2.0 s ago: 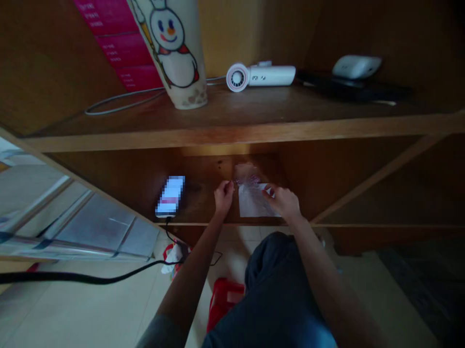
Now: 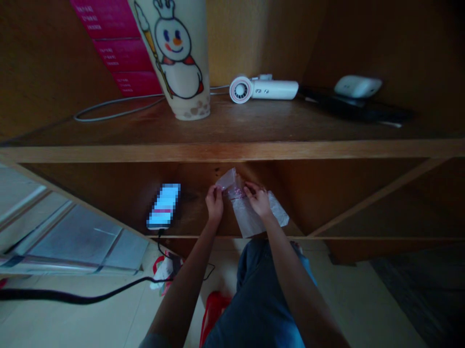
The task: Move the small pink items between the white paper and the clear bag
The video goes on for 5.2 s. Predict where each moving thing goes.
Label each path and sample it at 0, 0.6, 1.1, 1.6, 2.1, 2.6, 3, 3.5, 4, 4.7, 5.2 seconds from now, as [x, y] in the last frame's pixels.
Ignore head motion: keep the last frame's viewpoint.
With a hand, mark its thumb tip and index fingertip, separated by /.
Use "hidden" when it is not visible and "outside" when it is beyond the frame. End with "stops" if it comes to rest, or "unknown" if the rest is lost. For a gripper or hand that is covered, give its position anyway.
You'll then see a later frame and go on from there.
small clear plastic bag: [230, 183] [231, 189] [236, 188] [237, 189] [237, 189] [239, 187] [242, 188] [247, 187] [252, 191] [252, 192] [248, 191]
left hand: [219, 187]/[222, 189] [222, 188]/[222, 185] [236, 196]/[236, 195] [234, 198]/[234, 199] [236, 191]/[237, 195] [232, 188]/[227, 181] [235, 189]/[228, 178] [235, 187]/[233, 177] [242, 188]/[242, 179] [243, 187]/[242, 193] [241, 185]/[240, 190]
right hand: [245, 187]/[244, 183] [243, 195]/[240, 196] [239, 196]/[236, 199] [244, 194]/[245, 197] [241, 195]/[240, 192] [248, 189]/[247, 192] [246, 189]/[245, 194] [255, 186]/[247, 187] [260, 184]/[248, 184] [256, 186]/[252, 192] [253, 185]/[253, 196]

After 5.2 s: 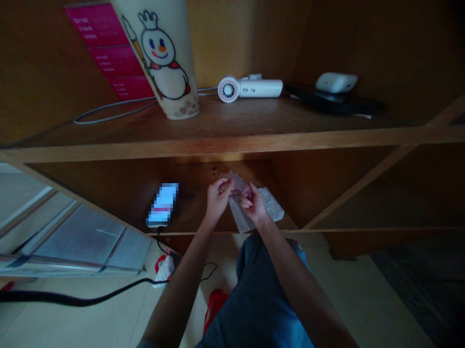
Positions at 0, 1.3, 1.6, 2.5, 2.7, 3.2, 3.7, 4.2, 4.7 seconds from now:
small clear plastic bag: [239, 185] [207, 200] [207, 206] [211, 208] stops
left hand: [234, 181]/[234, 186] [214, 211]/[210, 214] [212, 218]/[211, 227] [214, 212]/[215, 213] [240, 216]/[240, 210] [243, 215]/[241, 204] [240, 194]/[242, 188] [232, 191]/[234, 187] [227, 191]/[225, 178]
right hand: [248, 181]/[247, 192] [243, 183]/[239, 193] [244, 183]/[240, 193] [266, 213]/[260, 212] [269, 210]/[262, 212] [251, 204]/[247, 204] [252, 200]/[247, 196] stops

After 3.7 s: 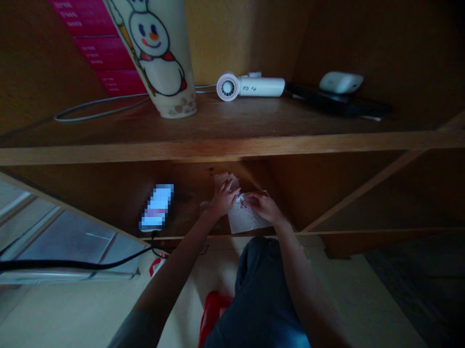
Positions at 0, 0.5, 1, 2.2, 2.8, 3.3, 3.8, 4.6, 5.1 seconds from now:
small clear plastic bag: hidden hidden hidden hidden hidden hidden [233, 181] [247, 190] [254, 191]
left hand: [238, 195]/[240, 189] [230, 193]/[232, 189] [225, 193]/[223, 179] [228, 184]/[226, 181] [239, 202]/[239, 199] [234, 208]/[235, 204] [227, 187]/[226, 187] [236, 183]/[235, 180] [257, 195]/[255, 193]
right hand: [250, 202]/[246, 197] [252, 202]/[248, 196] [252, 201]/[248, 195] [246, 203]/[244, 202] [248, 200]/[244, 196] [246, 204]/[244, 197] [248, 197]/[245, 195] [259, 193]/[255, 197] [255, 197]/[254, 196]

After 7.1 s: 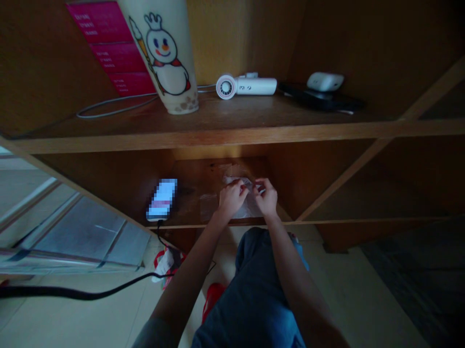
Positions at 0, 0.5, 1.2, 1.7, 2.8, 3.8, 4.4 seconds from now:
small clear plastic bag: [243, 184] [246, 181] [246, 183] [249, 183] [242, 187] [215, 188] [196, 202]
left hand: [244, 188]/[243, 189] [247, 187]/[248, 188] [238, 184]/[237, 185] [235, 180]/[240, 180] [233, 187]/[234, 182] [209, 192]/[204, 184] [204, 208]/[193, 201]
right hand: [256, 188]/[254, 183] [249, 185]/[243, 187] [255, 181]/[249, 182] [260, 179]/[249, 182] unknown

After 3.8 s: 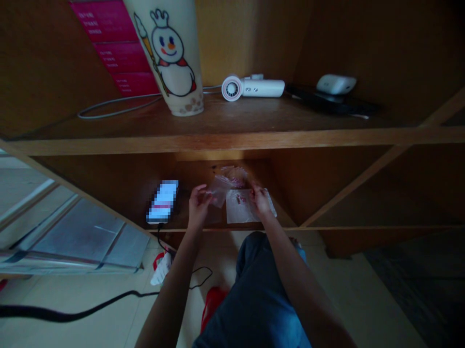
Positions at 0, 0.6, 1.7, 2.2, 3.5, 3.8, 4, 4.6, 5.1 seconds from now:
small clear plastic bag: [217, 191] [197, 205] [207, 200] hidden hidden hidden hidden hidden hidden
small clear plastic bag: hidden hidden hidden hidden hidden hidden [236, 179] [235, 181] [233, 169]
left hand: [212, 195]/[206, 187] [206, 212]/[194, 204] [219, 205]/[213, 186] [225, 204]/[218, 189] [227, 205]/[227, 191] [231, 204]/[231, 183] [235, 189]/[234, 181] [242, 185]/[239, 183] [228, 173]/[230, 171]
right hand: [252, 182]/[254, 194] [248, 179]/[246, 190] [246, 181]/[241, 190] [243, 181]/[239, 189] [243, 183]/[238, 188] [244, 182]/[238, 187] [246, 181]/[239, 185] [263, 177]/[255, 180] [259, 180]/[256, 181]

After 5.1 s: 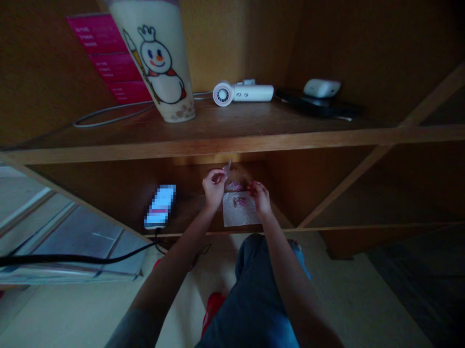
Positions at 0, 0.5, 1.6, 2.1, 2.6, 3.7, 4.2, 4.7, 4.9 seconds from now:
small clear plastic bag: [228, 172] [238, 180] [247, 189] [246, 194] [244, 197] [245, 195] [243, 193] [242, 193] [238, 190]
left hand: [224, 176]/[225, 174] [226, 177]/[226, 174] [247, 192]/[246, 194] [244, 195]/[242, 196] [237, 196]/[237, 196] [236, 194]/[230, 189] [233, 192]/[228, 188] [233, 192]/[231, 189] [228, 191]/[227, 188]
right hand: [255, 182]/[252, 183] [249, 187]/[247, 191] [246, 188]/[246, 196] [248, 194]/[247, 200] [252, 194]/[252, 189] [257, 190]/[251, 191] [256, 187]/[251, 191] [252, 186]/[242, 192] [251, 186]/[240, 190]

